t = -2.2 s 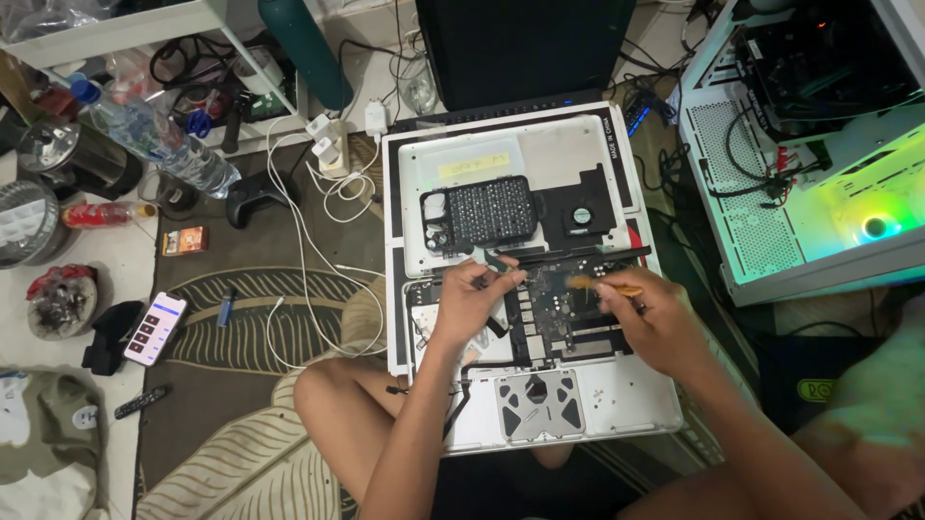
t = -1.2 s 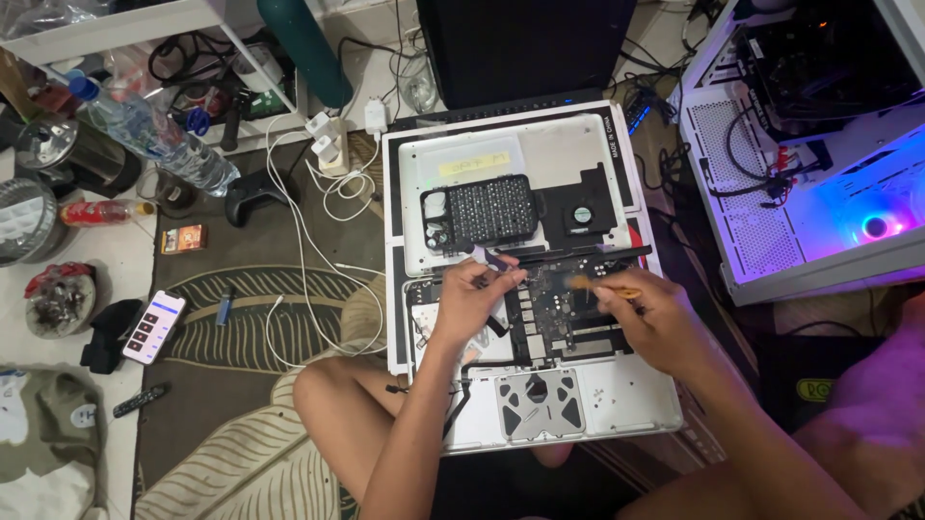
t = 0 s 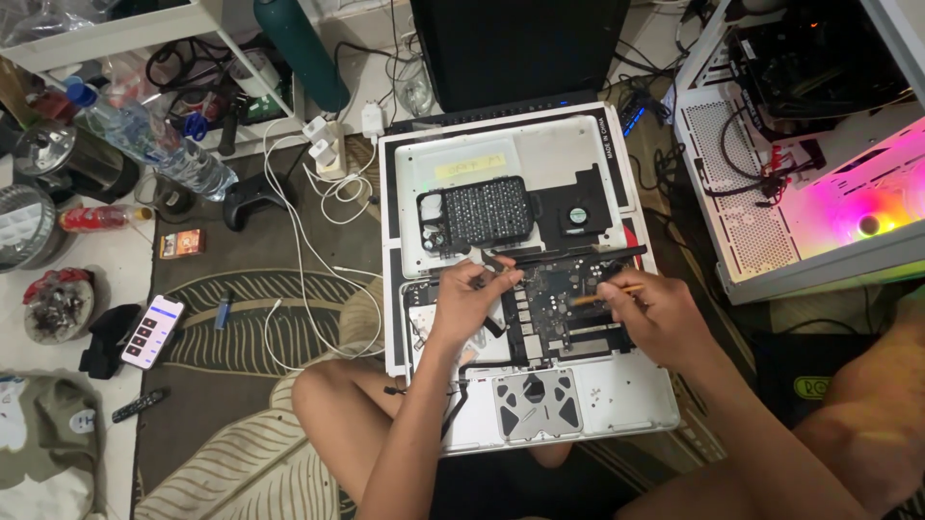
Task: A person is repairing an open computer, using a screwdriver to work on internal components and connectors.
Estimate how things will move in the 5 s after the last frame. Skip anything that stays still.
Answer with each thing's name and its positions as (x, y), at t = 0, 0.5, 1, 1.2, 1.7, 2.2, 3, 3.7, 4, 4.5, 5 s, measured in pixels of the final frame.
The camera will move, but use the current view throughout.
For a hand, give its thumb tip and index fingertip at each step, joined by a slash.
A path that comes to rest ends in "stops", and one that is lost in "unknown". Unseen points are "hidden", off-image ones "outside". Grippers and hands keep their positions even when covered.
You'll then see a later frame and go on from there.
small orange brush: (607, 295) (607, 300) (607, 290) (607, 284) (608, 287) (607, 284) (620, 289) (632, 273) (622, 285) (604, 296) (600, 284)
right hand: (607, 286)/(604, 302) (604, 290)/(605, 303) (604, 289)/(604, 303) (603, 289)/(600, 297) (604, 288)/(601, 304) (602, 288)/(601, 296) (616, 277)/(618, 288) (626, 278)/(623, 279) (624, 281)/(620, 292) (605, 296)/(596, 303) (600, 293)/(591, 293)

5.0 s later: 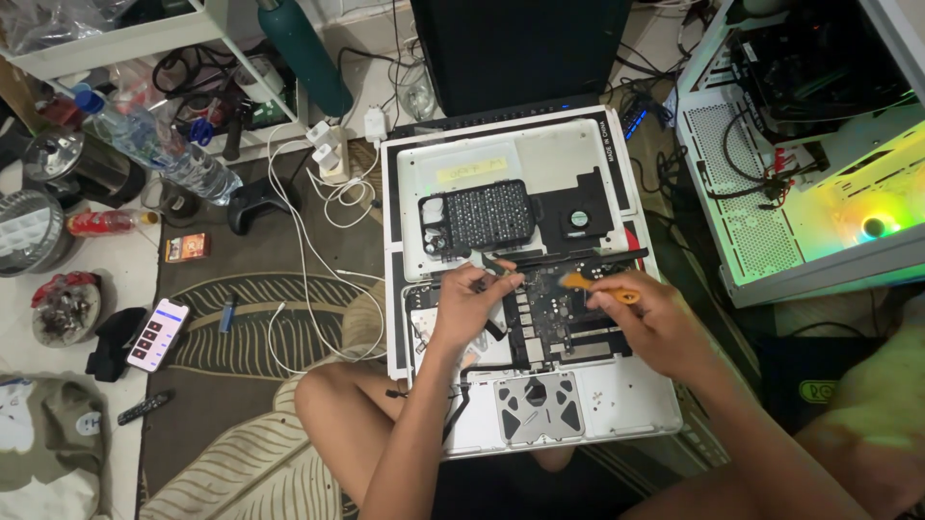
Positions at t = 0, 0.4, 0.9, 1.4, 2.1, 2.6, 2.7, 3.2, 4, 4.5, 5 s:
small orange brush: (600, 289) (603, 296) (592, 302) (587, 301) (590, 296) (589, 311) (592, 294) (594, 307) (590, 307) (592, 305) (596, 293)
right hand: (600, 297)/(591, 298) (604, 300)/(594, 304) (589, 306)/(586, 303) (589, 307)/(579, 304) (592, 304)/(580, 305) (590, 307)/(584, 317) (590, 302)/(582, 305) (590, 305)/(582, 312) (588, 306)/(582, 312) (589, 306)/(587, 320) (591, 300)/(586, 303)

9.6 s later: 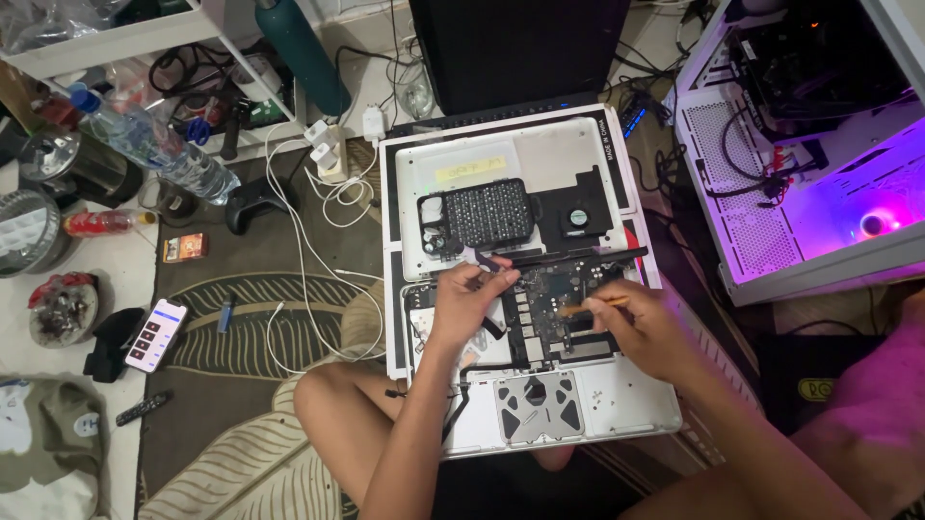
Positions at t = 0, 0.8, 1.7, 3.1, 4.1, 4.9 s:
small orange brush: (594, 306) (583, 313) (566, 315) (606, 283) (627, 280) (584, 320)
left hand: (517, 281)/(497, 299) (515, 280)/(497, 297) (505, 266)/(503, 260) stops
right hand: (590, 305)/(588, 316) (586, 309)/(578, 314) (571, 317)/(563, 318) (611, 284)/(599, 297) (629, 287)/(621, 299) (579, 313)/(579, 329)

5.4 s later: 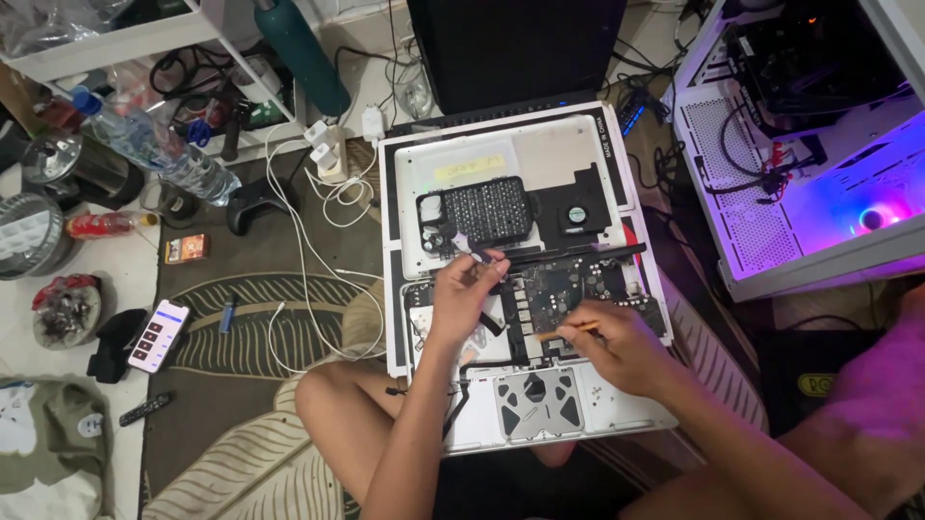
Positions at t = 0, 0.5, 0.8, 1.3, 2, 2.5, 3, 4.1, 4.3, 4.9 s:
small orange brush: (567, 331) (572, 333) (578, 323) (573, 318) (582, 316) (576, 322) (569, 326) (569, 314) stops
right hand: (565, 330)/(564, 341) (564, 329)/(564, 340) (575, 319)/(575, 331) (576, 325)/(567, 328) (578, 320)/(571, 323) (575, 325)/(568, 326) (570, 334)/(562, 334) (571, 327)/(557, 322) stops

